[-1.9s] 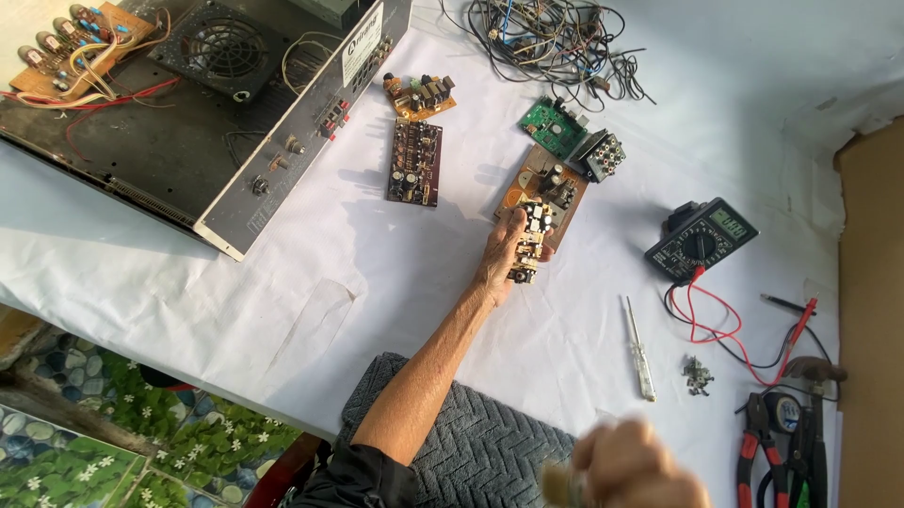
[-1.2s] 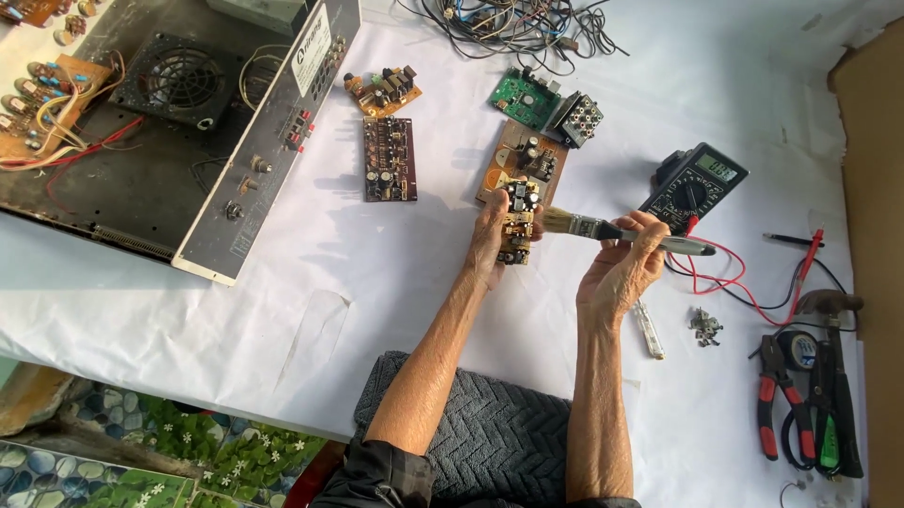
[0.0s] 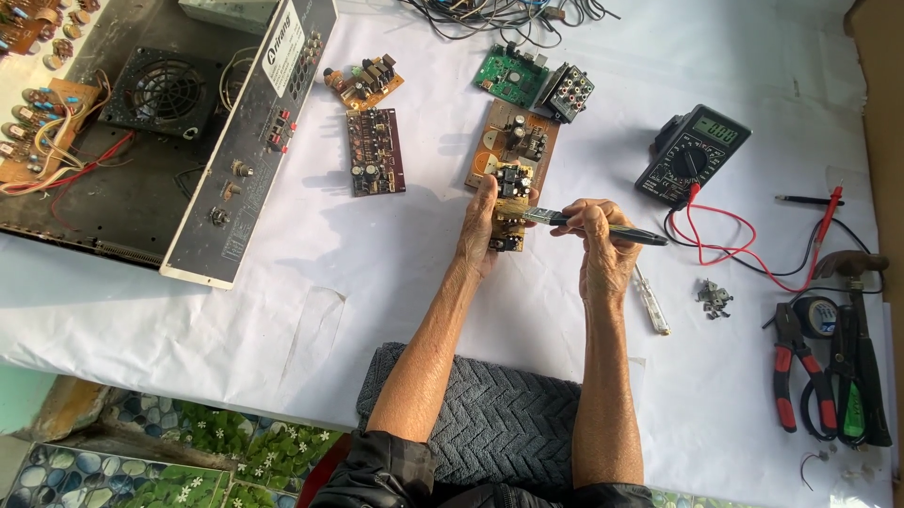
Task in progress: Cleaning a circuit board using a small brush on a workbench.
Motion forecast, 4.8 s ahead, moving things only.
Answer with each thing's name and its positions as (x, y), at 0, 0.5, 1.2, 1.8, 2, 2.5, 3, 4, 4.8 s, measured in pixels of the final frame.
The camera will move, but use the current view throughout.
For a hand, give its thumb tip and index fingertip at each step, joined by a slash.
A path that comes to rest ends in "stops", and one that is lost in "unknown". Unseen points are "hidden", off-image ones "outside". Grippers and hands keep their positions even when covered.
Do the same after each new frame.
left hand: (489, 173)/(517, 174) (493, 176)/(517, 173) (495, 178)/(514, 166) (498, 178)/(512, 164) (511, 177)/(522, 154) (516, 181)/(528, 157) (502, 164)/(501, 148) (489, 174)/(504, 160) (482, 174)/(504, 168)
right hand: (593, 206)/(575, 224) (594, 198)/(577, 219) (590, 198)/(573, 220) (579, 201)/(569, 216) (568, 206)/(562, 211) (576, 206)/(559, 210) (551, 218)/(555, 212) (540, 239)/(545, 234) (565, 215)/(569, 214)

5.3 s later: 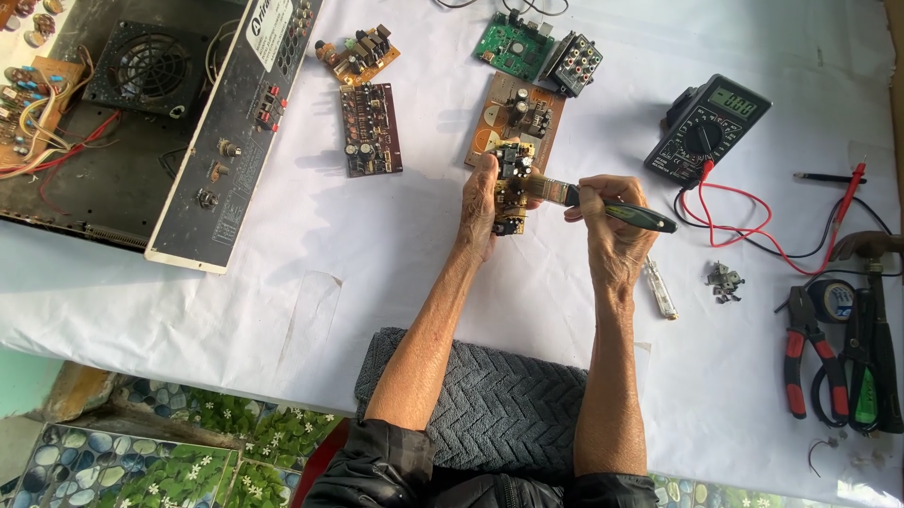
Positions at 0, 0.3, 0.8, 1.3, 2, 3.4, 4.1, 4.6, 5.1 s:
small yellow circuit board: (511, 189) (516, 189) (516, 189) (512, 186) (507, 186) (513, 187) (509, 186) (504, 184) (494, 181)
paintbrush with dark handle: (592, 200) (603, 196) (608, 196) (577, 202) (585, 204) (569, 205) (569, 211) (558, 214) (584, 211)
left hand: (486, 155)/(510, 149) (491, 157)/(517, 156) (496, 161)/(518, 154) (487, 154)/(515, 145) (484, 163)/(488, 140) (496, 153)/(511, 131) (490, 155)/(507, 133) (484, 154)/(500, 131) (470, 151)/(491, 132)
right hand: (586, 185)/(587, 186) (594, 185)/(593, 185) (606, 184)/(608, 183) (568, 195)/(571, 195) (582, 195)/(576, 204) (550, 192)/(561, 194) (547, 207)/(554, 203) (541, 211)/(545, 211) (564, 211)/(572, 211)

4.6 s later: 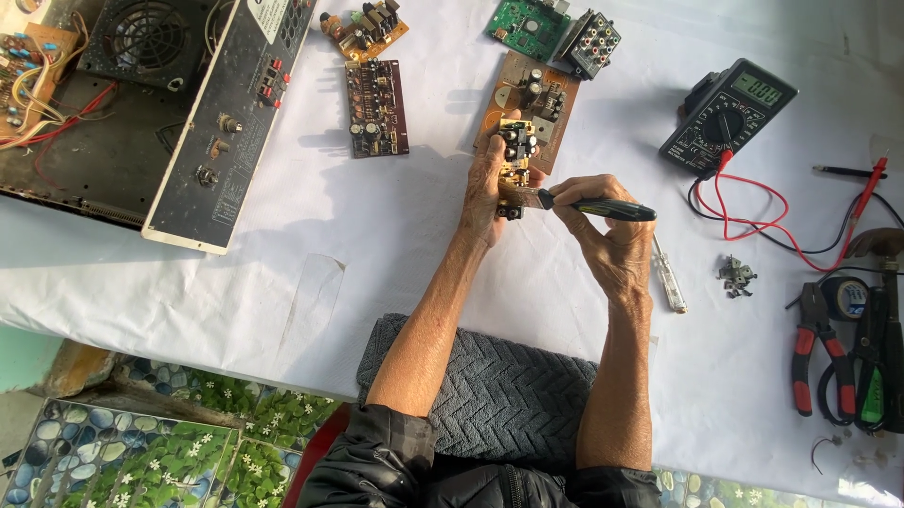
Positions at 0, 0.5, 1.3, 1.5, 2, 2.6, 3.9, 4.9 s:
small yellow circuit board: (514, 169) (503, 165) (500, 164) (498, 164) (495, 162) (498, 162) (524, 175) (521, 171)
paintbrush with dark handle: (572, 202) (598, 199) (585, 207) (590, 205) (581, 199) (605, 193) (653, 180) (631, 172)
left hand: (495, 137)/(512, 113) (480, 133)/(502, 114) (465, 134)/(499, 112) (463, 134)/(497, 113) (458, 134)/(500, 119) (466, 134)/(494, 109) (504, 137)/(532, 117) (501, 138)/(534, 115)
right hand: (554, 198)/(558, 198) (578, 199)/(585, 198) (575, 205)/(580, 208) (584, 198)/(587, 205) (575, 192)/(577, 201) (595, 177)/(593, 188) (686, 180)/(660, 177) (641, 168)/(632, 167)

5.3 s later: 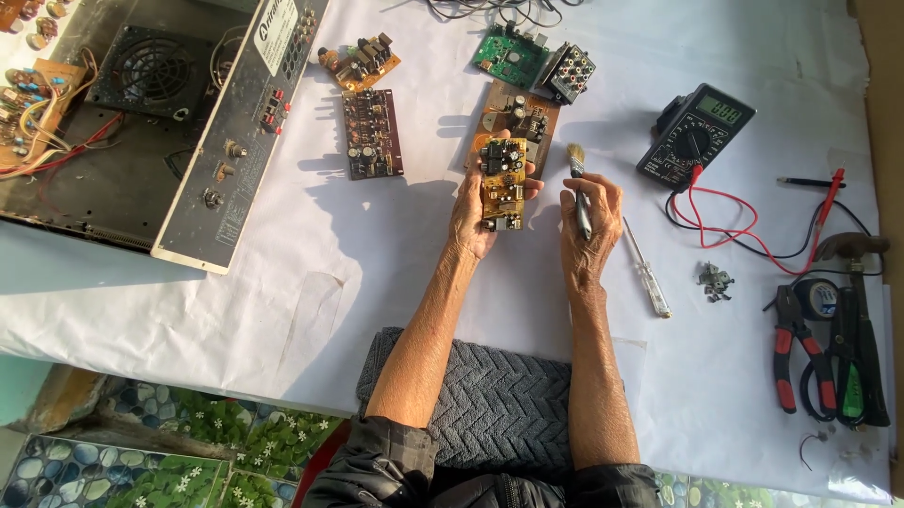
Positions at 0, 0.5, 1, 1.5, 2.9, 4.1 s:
paintbrush with dark handle: (579, 190) (589, 190) (599, 194) (628, 211) (569, 202) (562, 203)
left hand: (472, 155)/(505, 134) (473, 158)/(513, 147) (485, 154)/(528, 161) (480, 154)/(523, 162) (484, 155)/(529, 160) (493, 155)/(532, 161)
right hand: (567, 187)/(569, 181) (575, 185)/(581, 176) (601, 185)/(592, 179) (657, 197)/(621, 204) (572, 215)/(555, 197) (572, 211)/(555, 199)

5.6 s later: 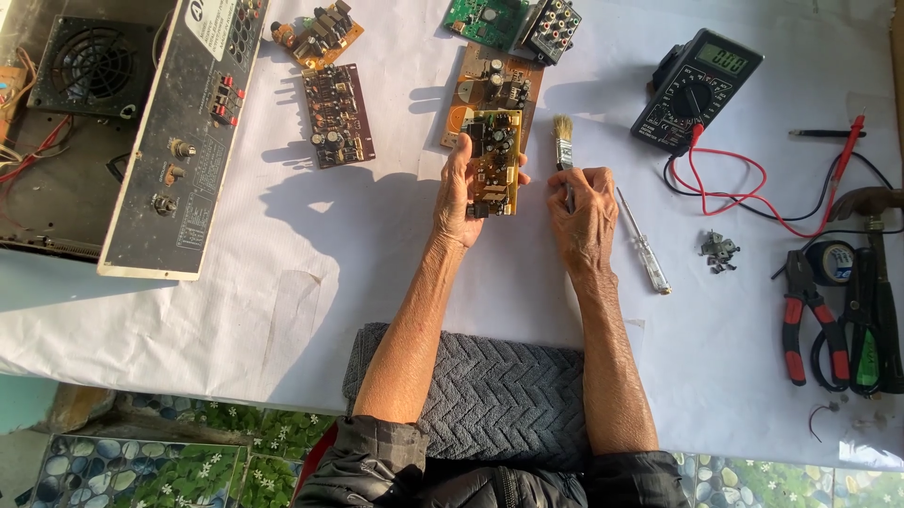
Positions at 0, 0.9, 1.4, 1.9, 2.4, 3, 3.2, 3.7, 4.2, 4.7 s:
small yellow circuit board: (493, 162) (494, 162) (497, 162) (503, 163) (497, 160) (491, 159) (472, 151) (459, 153) (484, 157) (494, 163)
paintbrush with dark handle: (566, 172) (593, 162) (592, 178) (572, 188) (592, 181) (587, 177) (595, 183) (580, 193) (586, 191) (568, 193)
left hand: (463, 136)/(506, 137) (466, 136)/(502, 131) (466, 137)/(500, 129) (479, 148)/(499, 129) (478, 141)/(495, 122) (472, 140)/(485, 120) (442, 137)/(461, 116) (416, 141)/(453, 119) (453, 137)/(487, 120) (477, 138)/(485, 112)
right hand: (562, 195)/(555, 183) (575, 173)/(588, 149) (630, 166)/(591, 171) (580, 180)/(559, 180) (610, 171)/(580, 175) (596, 167)/(576, 170) (614, 167)/(586, 171) (596, 167)/(570, 182) (619, 168)/(586, 183) (590, 172)/(570, 186)

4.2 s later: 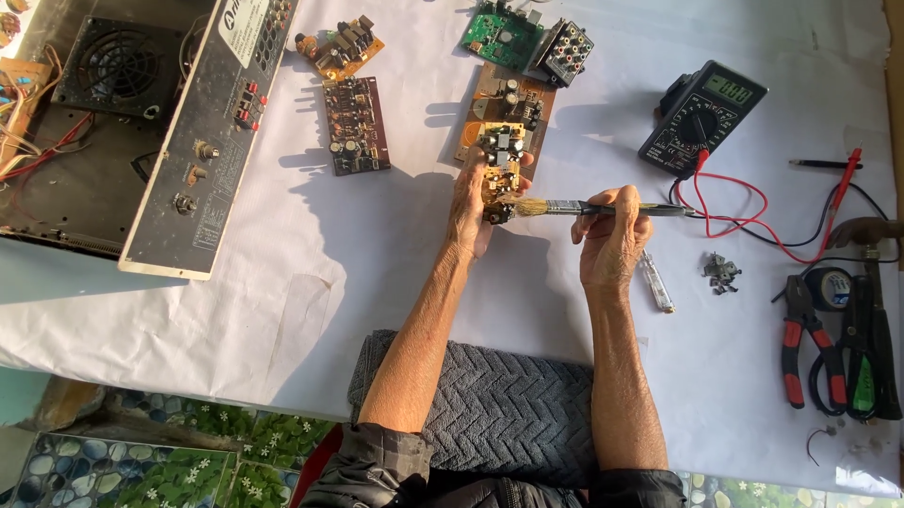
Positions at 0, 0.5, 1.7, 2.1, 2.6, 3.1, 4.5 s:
paintbrush with dark handle: (597, 209) (581, 210) (580, 212) (574, 219) (598, 197) (568, 201) (573, 209)
left hand: (471, 152)/(504, 137) (495, 153)/(502, 128) (498, 154)/(497, 126) (500, 155)/(496, 129) (489, 151)/(497, 125) (479, 153)/(494, 137) (473, 156)/(495, 139)
right hand: (631, 188)/(598, 201) (603, 191)/(582, 203) (599, 197)/(574, 211) (594, 200)/(569, 216) (626, 191)/(604, 194) (569, 193)/(563, 195) (561, 198)/(563, 201)

